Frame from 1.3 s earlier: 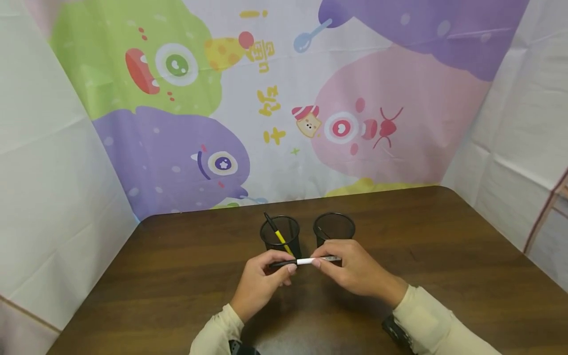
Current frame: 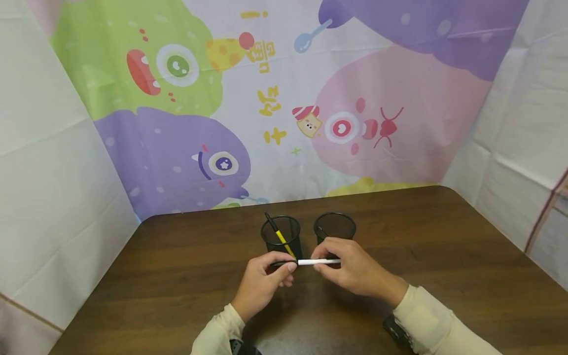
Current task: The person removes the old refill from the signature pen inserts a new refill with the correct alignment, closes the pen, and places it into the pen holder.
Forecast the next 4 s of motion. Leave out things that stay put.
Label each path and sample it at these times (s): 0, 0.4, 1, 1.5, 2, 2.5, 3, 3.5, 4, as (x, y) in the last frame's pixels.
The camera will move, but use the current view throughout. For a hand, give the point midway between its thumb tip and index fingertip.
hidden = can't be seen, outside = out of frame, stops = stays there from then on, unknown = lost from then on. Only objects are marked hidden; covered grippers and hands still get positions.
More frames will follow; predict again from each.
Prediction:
black pen grip section: (283, 263) (284, 263) (283, 263) (283, 262) (279, 261) (278, 261) (274, 260) (271, 259) (270, 259)
left hand: (293, 259) (293, 259) (292, 259) (291, 258) (287, 257) (287, 257) (284, 257) (282, 256) (279, 255)

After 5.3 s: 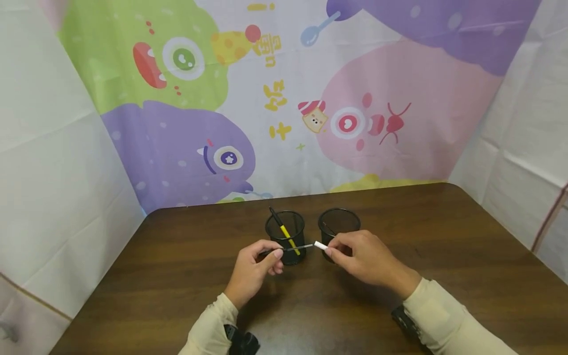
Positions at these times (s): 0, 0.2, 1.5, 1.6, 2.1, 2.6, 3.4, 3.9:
white pen barrel with black end: (330, 250) (330, 251) (329, 279) (329, 279) (329, 280) (334, 291) stops
right hand: (323, 250) (323, 251) (328, 278) (327, 278) (328, 279) (327, 277) (318, 264) (315, 257)

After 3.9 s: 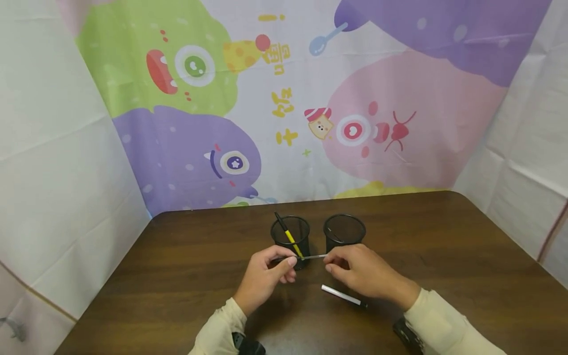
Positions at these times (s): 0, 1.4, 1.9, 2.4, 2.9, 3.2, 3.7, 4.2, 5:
black pen grip section: (283, 258) (295, 269) stops
thin pen refill: (304, 257) (314, 270) (315, 270) hidden hidden hidden hidden hidden hidden
left hand: (294, 255) (306, 265) stops
right hand: (320, 261) (311, 270) (310, 271) (309, 273) (310, 275) (310, 273) stops

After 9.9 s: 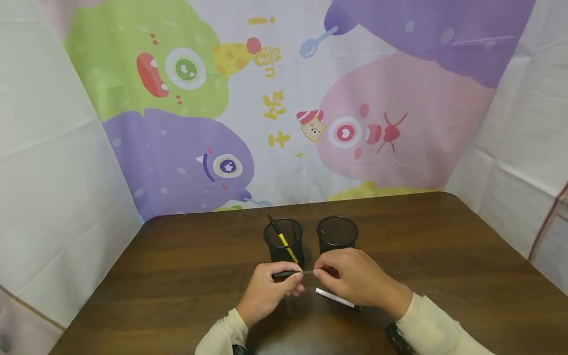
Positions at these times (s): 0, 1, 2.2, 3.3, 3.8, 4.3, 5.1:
thin pen refill: (311, 272) (313, 271) (314, 269) (318, 267) (322, 266) (334, 264) (344, 264)
right hand: (312, 268) (313, 269) (316, 267) (322, 265) (324, 265) (336, 263) (343, 263)

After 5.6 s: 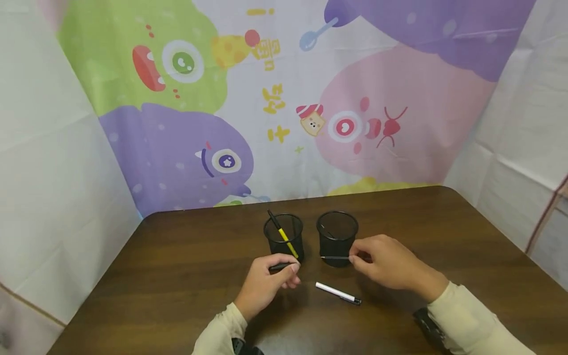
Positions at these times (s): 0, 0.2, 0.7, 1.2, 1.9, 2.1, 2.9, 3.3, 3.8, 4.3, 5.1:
thin pen refill: (345, 258) (349, 258) (352, 260) (354, 263) (353, 268) (354, 269) (354, 276) stops
right hand: (346, 258) (349, 257) (353, 258) (353, 262) (352, 264) (353, 265) (355, 271) stops

